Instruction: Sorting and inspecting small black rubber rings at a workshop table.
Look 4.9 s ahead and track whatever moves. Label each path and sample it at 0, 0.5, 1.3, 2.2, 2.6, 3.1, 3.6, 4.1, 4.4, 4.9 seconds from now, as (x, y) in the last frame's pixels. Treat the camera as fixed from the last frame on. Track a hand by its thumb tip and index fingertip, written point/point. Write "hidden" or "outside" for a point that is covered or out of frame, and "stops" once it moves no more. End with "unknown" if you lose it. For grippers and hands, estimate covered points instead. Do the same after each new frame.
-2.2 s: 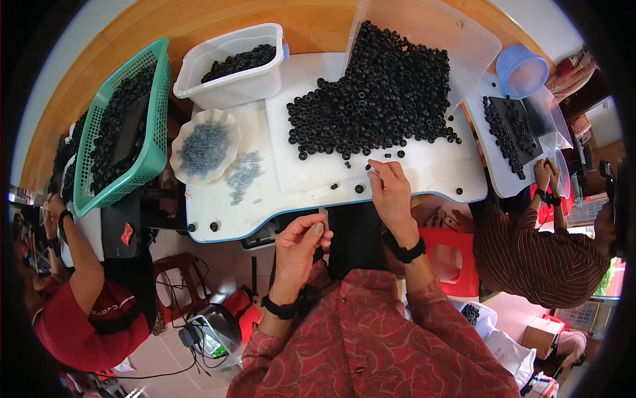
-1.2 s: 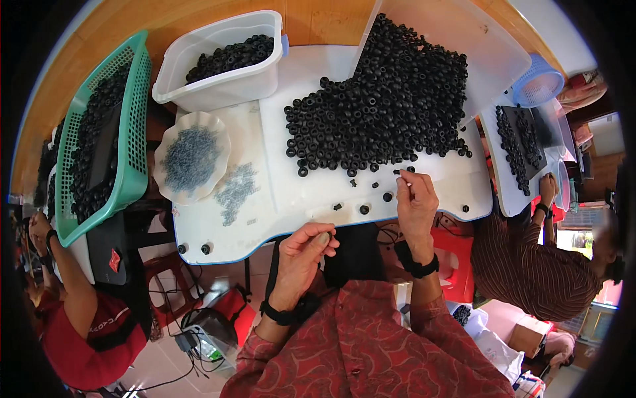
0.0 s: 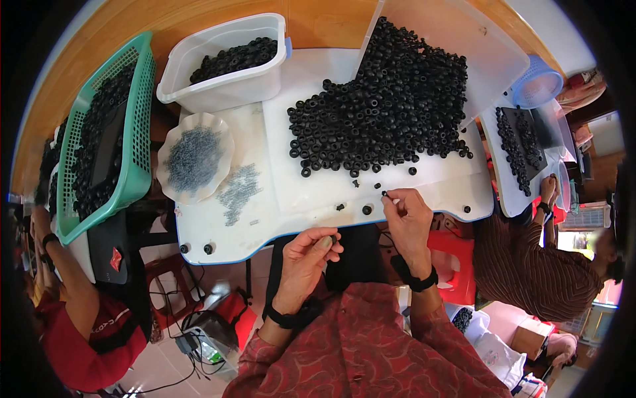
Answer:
black rubber ring: (334, 239) (331, 237) (323, 235) (315, 235) stops
left hand: (326, 241)/(333, 230) (322, 238)/(332, 227) (316, 239)/(323, 223) (306, 236)/(316, 224) stops
right hand: (387, 201)/(392, 195) (380, 210)/(378, 202) (360, 218)/(358, 211) (351, 210)/(349, 204) (347, 212)/(347, 209) (353, 217)/(353, 212) (387, 213)/(388, 206) (369, 212)/(368, 205) (346, 211)/(345, 205) (344, 214)/(348, 208)

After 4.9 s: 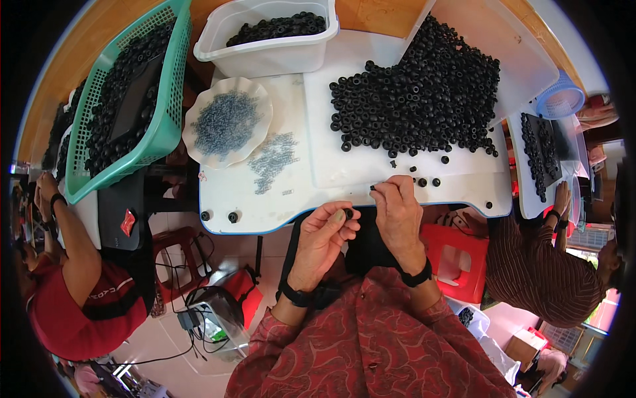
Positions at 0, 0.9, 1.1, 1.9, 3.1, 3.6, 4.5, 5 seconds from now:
black rubber ring: (348, 214) (346, 214) (347, 213) (290, 222) (315, 222) (326, 225) (325, 227) (330, 229)
tiny metal spring: (286, 192) (286, 192) (286, 192) (288, 191) (313, 223) (325, 220) (323, 228) hidden
left hand: (338, 213)/(348, 204) (337, 214)/(347, 205) (337, 214)/(347, 204) (280, 225)/(287, 212) (308, 223)/(313, 211) (317, 225)/(325, 215) (313, 225)/(324, 216) (322, 227)/(329, 218)
right hand: (377, 194)/(382, 188) (377, 201)/(379, 195) (378, 200)/(380, 195) (300, 198)/(296, 189) (323, 227)/(324, 224) (334, 230)/(336, 226) stops

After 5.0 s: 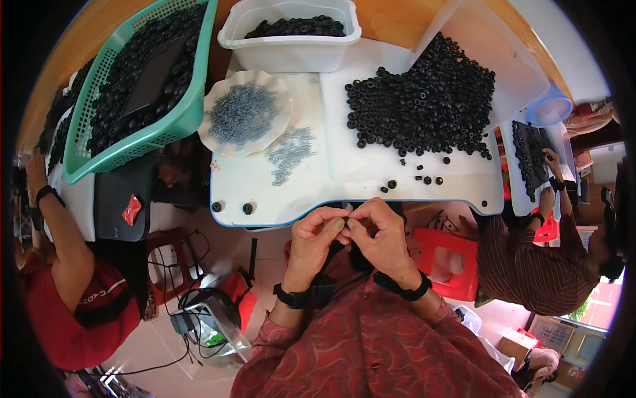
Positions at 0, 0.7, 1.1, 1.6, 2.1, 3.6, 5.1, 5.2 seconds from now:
black rubber ring: (346, 222) (347, 218) (348, 217) (344, 214) (342, 212) (354, 213) stops
small black plug: (384, 189) (384, 189) (384, 189) (383, 189) (360, 210) (364, 209) stops
left hand: (338, 220)/(344, 211) (338, 216)/(347, 209) (340, 215)/(348, 206) (335, 212)/(344, 205) (332, 210)/(342, 203) (343, 212)/(353, 204) stops
right hand: (352, 220)/(355, 219) (418, 185)/(419, 181) (409, 171)/(411, 165) (388, 193)/(388, 188) (364, 216)/(364, 207) (370, 216)/(366, 206) stops

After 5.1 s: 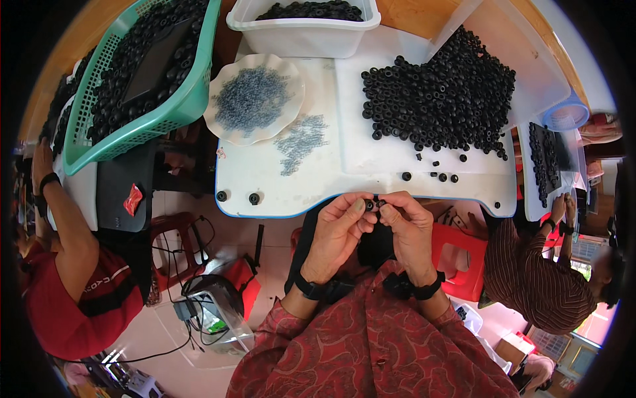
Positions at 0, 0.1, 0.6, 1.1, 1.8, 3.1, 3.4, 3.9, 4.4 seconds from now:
left hand: (358, 203)/(368, 196) (357, 203)/(369, 196) (358, 202)/(368, 193) (361, 203)/(370, 195) (364, 206)/(369, 195) (364, 216)/(370, 201) (366, 216)/(369, 200) (371, 218)/(371, 205) (361, 214)/(366, 199)
right hand: (383, 209)/(381, 198) (383, 210)/(382, 199) (380, 209)/(379, 199) (380, 210)/(379, 199) (380, 210)/(381, 201) (380, 216)/(383, 207) (376, 219)/(380, 211) (371, 223)/(377, 215) (386, 214)/(384, 203)

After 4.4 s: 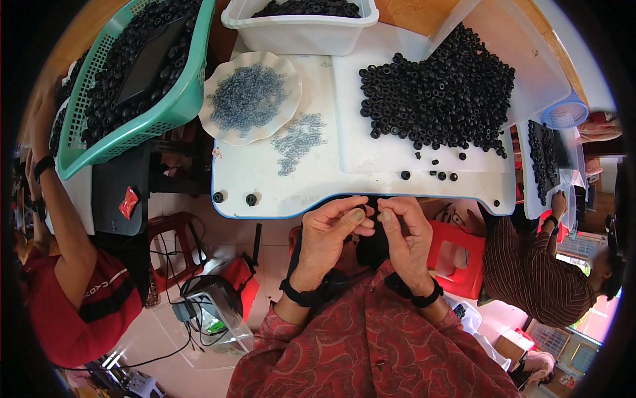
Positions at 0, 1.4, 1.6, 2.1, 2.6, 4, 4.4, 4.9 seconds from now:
black rubber ring: (362, 210) (361, 218) (358, 221) (355, 227) (353, 218) (358, 219) (359, 238) (366, 232)
left hand: (360, 214)/(365, 199) (359, 225)/(365, 206) (355, 228)/(363, 211) (353, 234)/(360, 216) (354, 223)/(359, 209) (355, 228)/(363, 211) (350, 251)/(365, 222) (365, 240)/(368, 220)
right hand: (385, 214)/(384, 203) (327, 239)/(361, 192) (321, 244)/(363, 191) (318, 250)/(362, 191) (327, 228)/(353, 196) (336, 231)/(357, 195) (355, 253)/(358, 205) (371, 236)/(354, 205)

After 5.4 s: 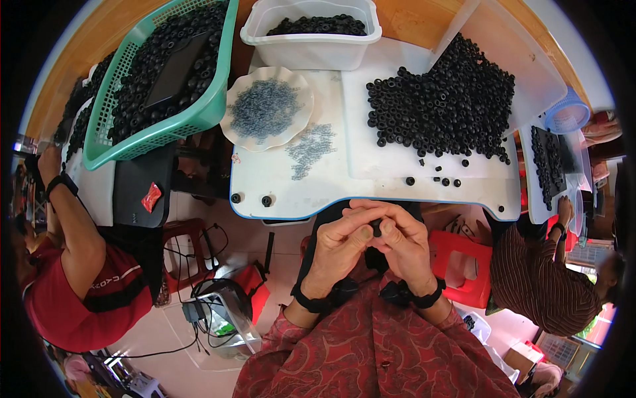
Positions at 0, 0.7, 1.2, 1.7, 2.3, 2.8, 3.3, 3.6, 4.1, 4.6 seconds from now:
black rubber ring: (376, 227) (372, 219) (374, 218) (372, 213) (372, 213) (369, 214) (368, 210) (362, 196) hidden hidden
left hand: (370, 231)/(380, 212) (366, 221)/(372, 203) (370, 221)/(373, 204) (362, 215)/(369, 199) (361, 214)/(370, 203) (359, 215)/(367, 203) (360, 213)/(363, 201) (357, 199)/(360, 187) (358, 172)/(358, 162) (361, 174)/(364, 163)
right hand: (386, 222)/(366, 203) (383, 216)/(380, 203) (384, 216)/(381, 214) (382, 217)/(378, 212) (389, 211)/(383, 210) (380, 215)/(377, 212) (377, 213)/(376, 206) (370, 201)/(369, 192) (369, 177)/(366, 169) (375, 177)/(372, 171)

